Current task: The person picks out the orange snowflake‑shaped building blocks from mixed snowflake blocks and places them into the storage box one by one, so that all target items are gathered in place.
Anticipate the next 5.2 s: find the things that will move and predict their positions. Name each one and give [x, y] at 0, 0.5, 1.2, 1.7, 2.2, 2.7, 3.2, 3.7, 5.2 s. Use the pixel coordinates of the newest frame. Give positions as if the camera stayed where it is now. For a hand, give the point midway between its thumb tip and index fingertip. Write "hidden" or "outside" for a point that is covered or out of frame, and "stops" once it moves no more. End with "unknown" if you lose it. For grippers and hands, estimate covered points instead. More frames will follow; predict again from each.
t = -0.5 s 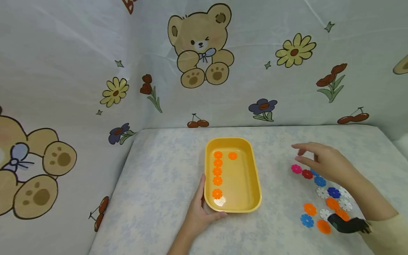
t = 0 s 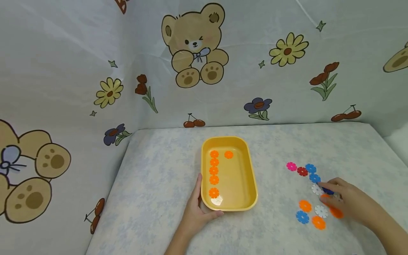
orange snowflake block: [326, 199] [327, 200] [326, 201] [321, 200] [318, 201] [321, 202] [295, 182] [249, 162] [229, 163]
right hand: [323, 194] [329, 206] [329, 206] [328, 209] [324, 209] [322, 206] [295, 185] [251, 164] [230, 165]

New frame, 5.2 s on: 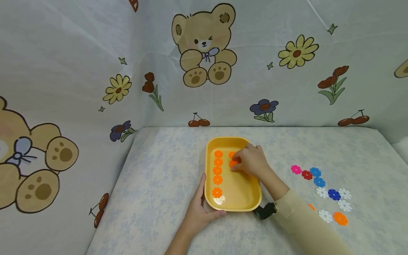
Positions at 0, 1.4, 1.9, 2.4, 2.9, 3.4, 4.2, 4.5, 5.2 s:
orange snowflake block: [340, 219] [340, 219] [340, 218] [338, 213] [333, 208] [329, 202] [285, 175] [255, 171] [234, 172]
right hand: [235, 166] [324, 189] [342, 217] [342, 218] [336, 211] [332, 207] [287, 181] [258, 175] [236, 176]

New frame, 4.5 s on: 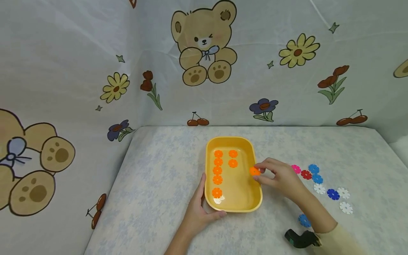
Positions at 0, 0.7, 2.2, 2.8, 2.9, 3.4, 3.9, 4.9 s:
orange snowflake block: [255, 171] [233, 172] stops
orange snowflake block: [309, 209] [309, 209] [309, 209] [308, 207] [308, 206] [293, 197] [257, 180] [235, 181]
right hand: [258, 175] [235, 176] [292, 184] [311, 211] [310, 210] [295, 197] [260, 178] [236, 181]

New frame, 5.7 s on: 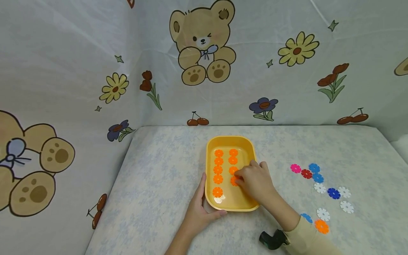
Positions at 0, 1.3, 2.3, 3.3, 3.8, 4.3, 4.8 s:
orange snowflake block: [322, 227] [322, 225] [302, 203] [243, 182] [241, 186] [240, 188] [240, 190]
right hand: [237, 181] [322, 229] [304, 202] [246, 181] [243, 185] [242, 187] [243, 189]

